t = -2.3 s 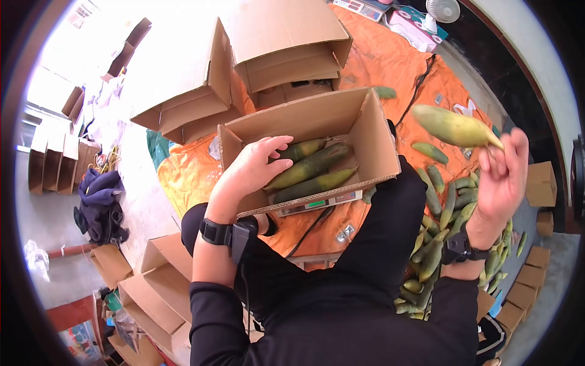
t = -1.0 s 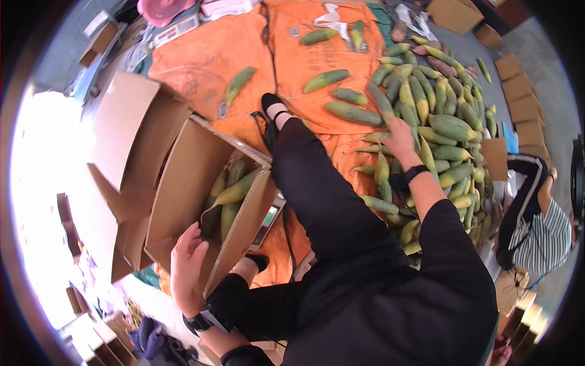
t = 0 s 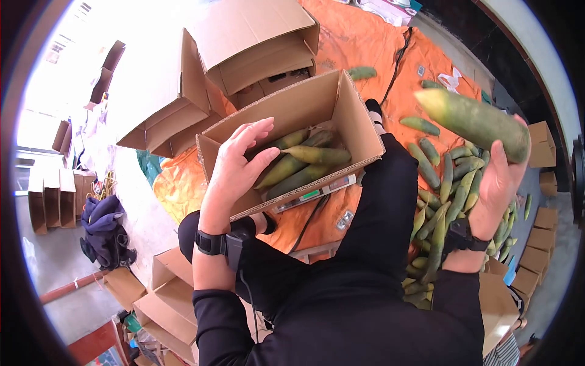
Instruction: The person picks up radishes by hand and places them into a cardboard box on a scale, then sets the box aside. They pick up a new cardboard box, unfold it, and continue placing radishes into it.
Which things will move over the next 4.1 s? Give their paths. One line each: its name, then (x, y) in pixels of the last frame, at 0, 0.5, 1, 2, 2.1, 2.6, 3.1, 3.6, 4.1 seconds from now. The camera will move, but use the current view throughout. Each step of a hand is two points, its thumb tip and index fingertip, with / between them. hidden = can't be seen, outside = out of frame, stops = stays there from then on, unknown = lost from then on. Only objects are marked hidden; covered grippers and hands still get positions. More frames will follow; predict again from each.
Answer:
thick dark green radish with yellow tip: (475, 123) (309, 141) (296, 131) (304, 133) stops
long green radish with thin root: hidden hidden hidden (439, 224) (436, 224) (468, 176) (391, 103) (291, 126) (292, 158)
left hand: (276, 151)/(272, 122) (292, 185)/(290, 141) (288, 153)/(283, 130) (268, 147)/(271, 129) (268, 147)/(271, 129) (262, 147)/(265, 127) (285, 164)/(268, 112) (263, 169)/(252, 135) (255, 154)/(253, 133)
right hand: (496, 139)/(511, 116) (325, 129)/(331, 95) (428, 153)/(428, 146) (427, 246)/(440, 239) (425, 244)/(440, 234) (456, 180)/(474, 169) (374, 125)/(388, 92) (409, 118)/(410, 102) (449, 172)/(449, 168)

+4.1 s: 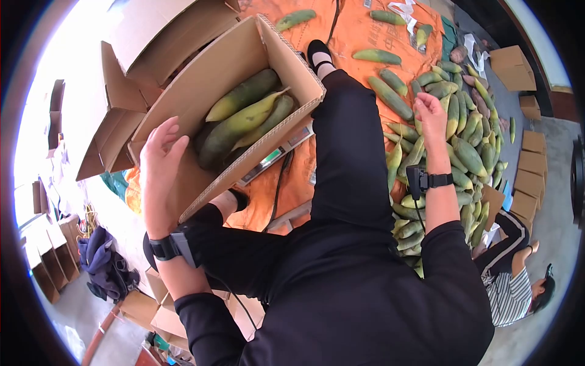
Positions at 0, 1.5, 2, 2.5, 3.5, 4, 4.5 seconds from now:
half green, half yellow radish: hidden (406, 145) (409, 23) (239, 116) (236, 154) stops
left hand: (183, 140)/(175, 118) (178, 131)/(176, 113) (183, 132)/(176, 108) (223, 163)/(210, 116) (183, 134)/(180, 113) (186, 136)/(183, 115) (192, 137)/(190, 115)
right hand: (418, 100)/(418, 95) (415, 130)/(407, 136) (514, 20)/(487, 19) (199, 75)/(202, 61) (343, 38)/(336, 32) unknown

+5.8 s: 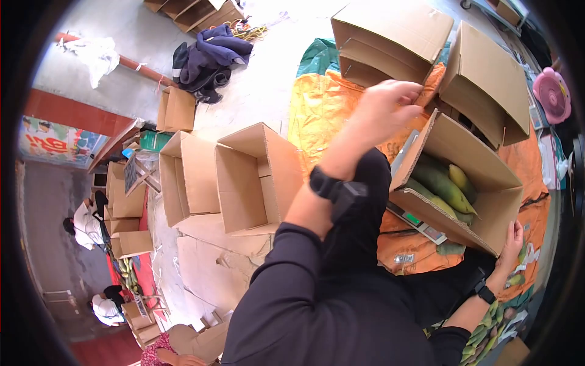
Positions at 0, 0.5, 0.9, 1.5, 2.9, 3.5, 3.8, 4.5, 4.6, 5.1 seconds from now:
brown cardboard box: (259, 179) (259, 179) (242, 174) (223, 164) (212, 93) outside outside outside outside outside
brown cardboard box: (189, 178) (189, 178) (185, 178) (175, 178) (234, 158) (208, 3) outside (387, 14) stops
left hand: (415, 110)/(415, 87) (227, 187)/(210, 183) (216, 183)/(209, 184) (197, 184)/(187, 177) (193, 158)/(199, 153) outside outside outside outside (436, 32)/(425, 30)

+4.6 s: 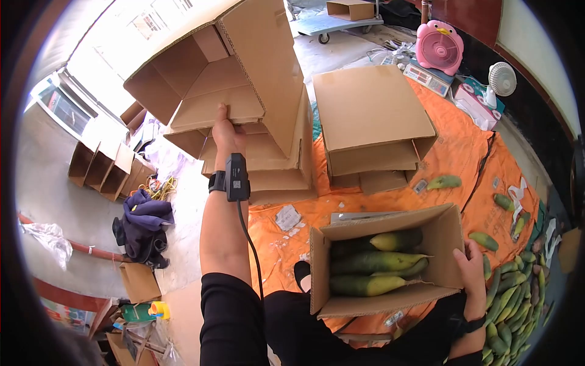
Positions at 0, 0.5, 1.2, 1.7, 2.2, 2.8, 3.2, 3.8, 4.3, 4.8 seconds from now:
small yellow-green radish: (413, 268) (413, 268) (414, 269) (385, 255) (243, 287) outside outside hidden hidden hidden
thick dark green radish with yellow tip: (397, 241) (397, 241) (394, 241) (362, 222) (221, 252) (248, 359) (259, 365) hidden hidden hidden
long green radish with thin root: (377, 263) (377, 263) (373, 266) (335, 250) (207, 280) outside outside hidden hidden hidden
half green, half yellow radish: (367, 285) (367, 285) (365, 286) (326, 269) (207, 303) outside outside hidden hidden hidden
open cardboard box: (387, 261) (387, 261) (384, 258) (331, 245) (179, 305) outside outside outside stops
brown cardboard box: (218, 71) (216, 80) (216, 80) (216, 80) (216, 80) (216, 80) (216, 80) (216, 80) (216, 80) (237, 63)
left hand: (219, 105)/(224, 104) (260, 157)/(259, 152) (318, 286)/(309, 293) (254, 254)/(253, 253) (149, 307)/(149, 310) outside outside (202, 309)/(199, 299) (233, 99)/(213, 80) (237, 50)/(229, 51)
right hand: (456, 251)/(457, 244) (456, 252)/(456, 246) (453, 240)/(459, 238) (422, 225)/(431, 228) (244, 278)/(260, 271) outside (237, 365)/(242, 363) (352, 268)/(354, 268) (387, 270)/(386, 268) (397, 268)/(395, 266)

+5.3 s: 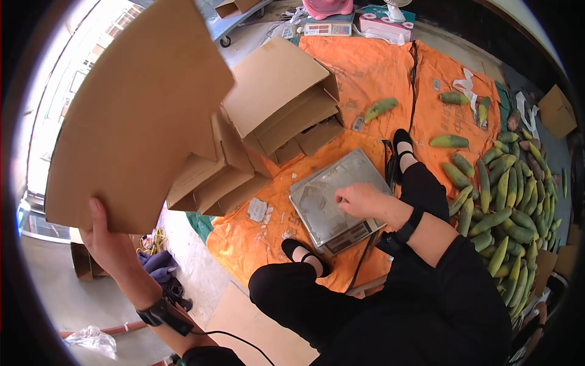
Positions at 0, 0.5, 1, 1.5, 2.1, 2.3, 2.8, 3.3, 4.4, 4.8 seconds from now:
brown cardboard box: (137, 119) (262, 159) (310, 188) (315, 181) (324, 186) stops
large tapered green radish: hidden hidden hidden hidden (487, 243) (487, 243) (487, 243) (472, 246) (400, 155) (337, 171)
left hand: (89, 202)/(90, 185) (240, 276)/(245, 260) (286, 268)/(299, 263) (270, 235)/(275, 232) (315, 228)/(319, 210) (311, 221)/(316, 203) (300, 204)/(303, 189) (308, 204)/(310, 190) (332, 220)/(308, 167) (303, 225)/(286, 188)
right hand: (342, 207)/(342, 202) (383, 182)/(385, 176) (387, 173)/(375, 139) (363, 201)/(364, 203) (358, 213)/(361, 212) (369, 208)/(371, 205) (461, 205)/(461, 200) (450, 260)/(448, 252) (433, 141)/(418, 126) (358, 156)/(346, 153)

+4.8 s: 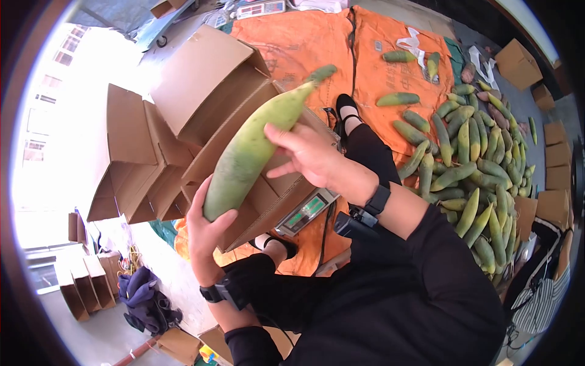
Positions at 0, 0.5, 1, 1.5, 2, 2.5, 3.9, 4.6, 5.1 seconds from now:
large tapered green radish: (253, 148) (269, 180) (285, 188) (295, 186) (288, 179) stops
green radish with pale rooted tip: (409, 194) (409, 194) (404, 195) (401, 188) (425, 169) (354, 91) (267, 170) stops
pale green radish with long root: hidden hidden hidden hidden hidden hidden (417, 227) (432, 187) (335, 110)
left hand: (234, 212)/(213, 177) (254, 199)/(245, 182) (277, 209)/(268, 188) (276, 210)/(268, 194) (273, 196)/(268, 177) (266, 190)/(239, 147) (252, 189)/(249, 171) (253, 197)/(251, 174) (255, 195)/(234, 158)
right hand: (269, 128)/(262, 127) (395, 119)/(389, 116) (406, 193)/(408, 183) (401, 196)/(400, 182) (420, 174)/(430, 155) (388, 100)/(402, 60) (406, 226)/(405, 220) (456, 157)/(452, 163) (439, 34)/(419, 53)

